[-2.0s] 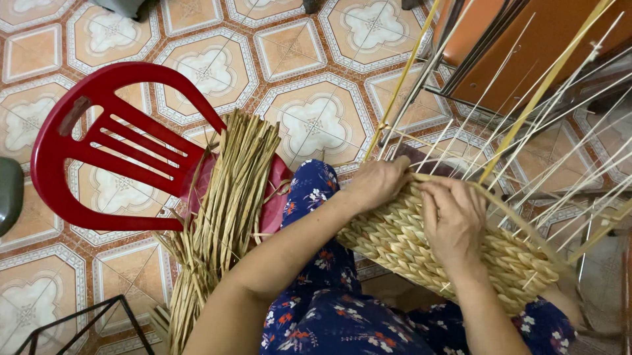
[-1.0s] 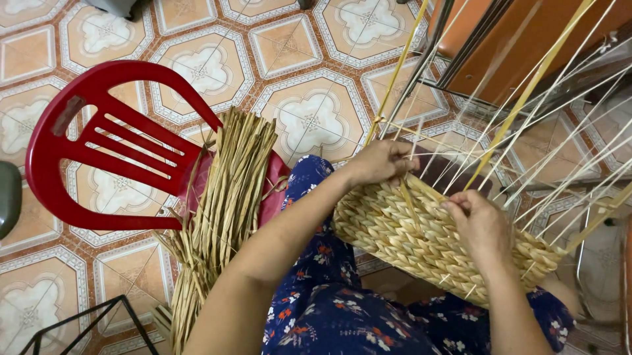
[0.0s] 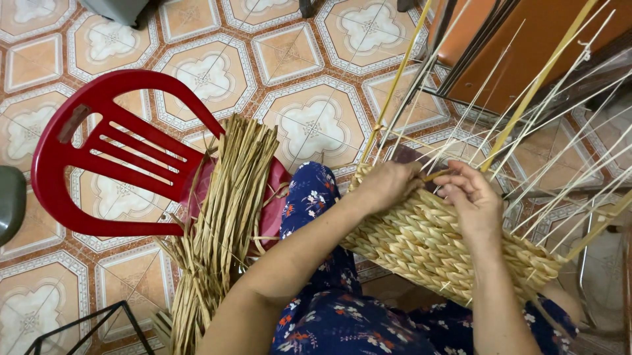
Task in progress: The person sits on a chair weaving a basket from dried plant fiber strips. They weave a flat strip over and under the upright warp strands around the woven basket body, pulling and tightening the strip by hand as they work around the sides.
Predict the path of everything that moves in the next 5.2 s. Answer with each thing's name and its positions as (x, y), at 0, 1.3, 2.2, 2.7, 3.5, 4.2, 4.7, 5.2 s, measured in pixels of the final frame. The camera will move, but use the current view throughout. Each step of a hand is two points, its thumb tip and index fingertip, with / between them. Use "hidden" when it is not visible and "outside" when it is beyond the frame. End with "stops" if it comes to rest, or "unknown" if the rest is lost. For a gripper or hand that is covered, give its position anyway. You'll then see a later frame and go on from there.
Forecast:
partly woven basket: (452, 242) (448, 237) (439, 226) (441, 228) (433, 226) (449, 231) (452, 232) (445, 235)
dried fiber strip: (439, 176) (438, 191) (437, 191) (435, 193) (435, 190) (439, 186) hidden hidden
dried fiber strip: hidden hidden hidden (221, 190) (428, 226) (519, 255) (522, 258) (518, 277)
left hand: (422, 183)/(414, 179) (424, 184)/(419, 169) (222, 176)/(217, 176) (229, 173)/(224, 174) (402, 223)/(405, 213) (420, 182)/(419, 179) (423, 191)/(420, 188) (425, 186)/(428, 185)
right hand: (449, 184)/(451, 163) (448, 201)/(455, 207) (452, 203)/(458, 213) (449, 205)/(456, 215) (554, 215)/(544, 213) (448, 206)/(446, 204) (422, 191)/(428, 189) (436, 214)/(443, 204)

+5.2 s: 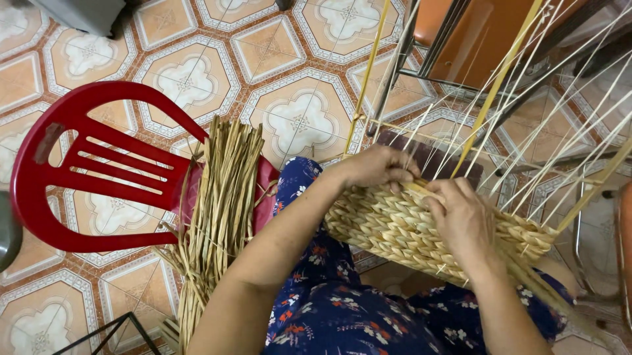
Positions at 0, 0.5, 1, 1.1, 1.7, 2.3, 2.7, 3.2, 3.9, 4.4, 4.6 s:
dried fiber strip: (509, 261) (513, 190) (443, 258) (444, 256) (442, 248) (509, 248) (511, 238) (520, 183) (460, 251) (444, 216) (460, 214)
left hand: (412, 177)/(415, 176) (412, 181)/(409, 178) (419, 178)/(420, 179) (431, 184)/(440, 176) (430, 177)/(424, 171) (427, 174)/(430, 180) (432, 187)/(430, 184) (425, 175)/(423, 176) (444, 173)/(440, 185) (439, 171)/(424, 166) (431, 179)/(438, 164)
right hand: (425, 204)/(431, 194) (432, 180)/(433, 169) (456, 197)/(461, 183) (453, 204)/(462, 191) (433, 212)/(448, 211) (437, 197)/(440, 194) (437, 190)/(441, 184) (444, 167)/(444, 158) (468, 209)/(473, 204) (448, 224)/(457, 217) (460, 224)/(463, 214)

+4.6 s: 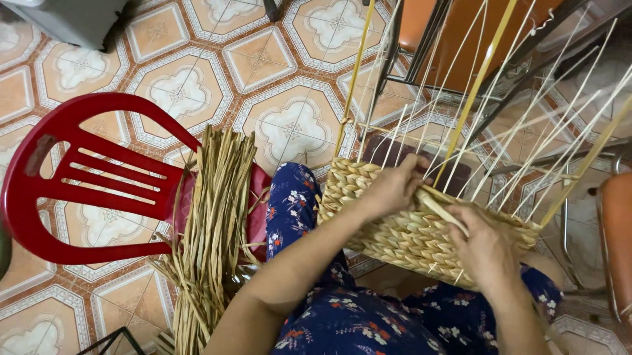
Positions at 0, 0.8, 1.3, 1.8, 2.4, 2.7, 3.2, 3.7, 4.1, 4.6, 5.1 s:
dried fiber strip: (449, 217) (502, 125) (429, 112) (435, 149) (474, 210) (518, 238) (502, 228) (472, 233) (476, 228) (479, 239) (487, 246)
left hand: (419, 184)/(425, 169) (430, 187)/(418, 190) (435, 176)/(422, 179) (433, 180)/(430, 183) (403, 148)/(412, 153) (396, 175)/(401, 170) (429, 203)/(440, 194) (438, 198)/(438, 194) (438, 201)/(444, 191) (441, 184)/(444, 184) (452, 181)/(454, 185)
right hand: (450, 226)/(453, 217) (446, 189)/(442, 171) (451, 175)/(457, 160) (458, 193)/(457, 187) (509, 209)/(501, 208) (573, 268)/(564, 262) (545, 226)/(536, 216) (444, 190)/(442, 196) (481, 179)/(478, 176) (551, 227)/(535, 234) (497, 221)/(502, 228)

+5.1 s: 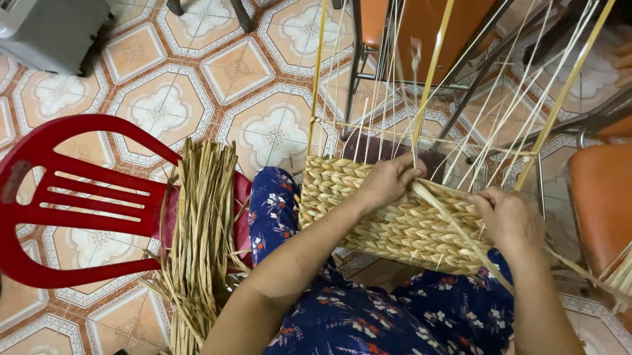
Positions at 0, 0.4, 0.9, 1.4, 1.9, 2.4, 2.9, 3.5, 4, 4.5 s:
dried fiber strip: (459, 232) (464, 200) (495, 161) (508, 155) (464, 198) (454, 190) (495, 168) (479, 234) (477, 227) (492, 182)
left hand: (420, 171)/(424, 176) (430, 190)/(423, 190) (425, 176)/(425, 178) (424, 177)/(421, 177) (413, 164)/(417, 158) (438, 177)/(442, 179) (429, 188)/(433, 182) (452, 187)/(456, 189) (434, 177)/(432, 179) (453, 184)/(445, 189)
right hand: (471, 206)/(477, 213) (459, 210)/(459, 202) (459, 174)/(459, 166) (449, 186)/(448, 183) (469, 202)/(479, 211) (464, 212)/(465, 207) (451, 182)/(451, 170) (479, 204)/(486, 186) (489, 214)/(502, 212) (483, 198)/(487, 190)

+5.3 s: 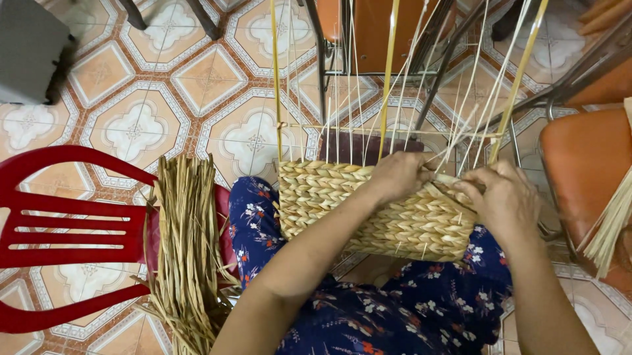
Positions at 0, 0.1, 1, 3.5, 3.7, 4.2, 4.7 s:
dried fiber strip: (452, 182) (452, 186) (489, 165) (463, 216) (463, 216) (463, 216) (474, 222)
dried fiber strip: hidden hidden hidden (187, 228) (191, 203) (424, 233) (518, 208)
left hand: (433, 176)/(430, 177) (440, 173)/(430, 179) (440, 175)/(433, 178) (182, 209)/(180, 212) (194, 196)/(197, 194) (408, 228)/(410, 220) (445, 180)/(440, 171)

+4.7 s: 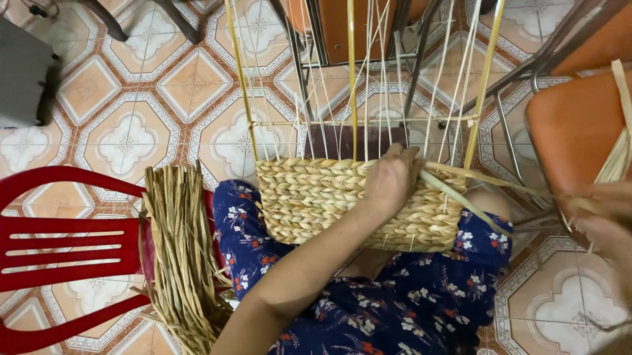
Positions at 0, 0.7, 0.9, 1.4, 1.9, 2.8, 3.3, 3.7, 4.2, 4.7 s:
dried fiber strip: (462, 200) (437, 193) (432, 186) (448, 164) (466, 148) (480, 187) (454, 182) (457, 194) (468, 196) (470, 188)
dried fiber strip: (499, 182) (527, 208) (529, 214) (538, 230) (450, 201) (450, 193) (532, 121) (533, 141) (487, 176) (535, 205)
left hand: (425, 162)/(420, 153) (424, 172)/(419, 176) (421, 157)/(417, 161) (435, 168)/(432, 159) (428, 163)/(428, 164) (435, 179)/(445, 168) (445, 168)/(436, 168) (437, 166)/(442, 168) (459, 166)/(459, 164) (444, 171)/(447, 140)
right hand: (539, 202)/(536, 195) (429, 171)/(429, 169) (432, 176)/(443, 171) (453, 175)/(453, 166) (456, 170)/(453, 164) (453, 207)/(456, 201) (461, 176)/(456, 169) (482, 157)/(480, 156) (477, 180)/(485, 173) (475, 193)/(489, 188)

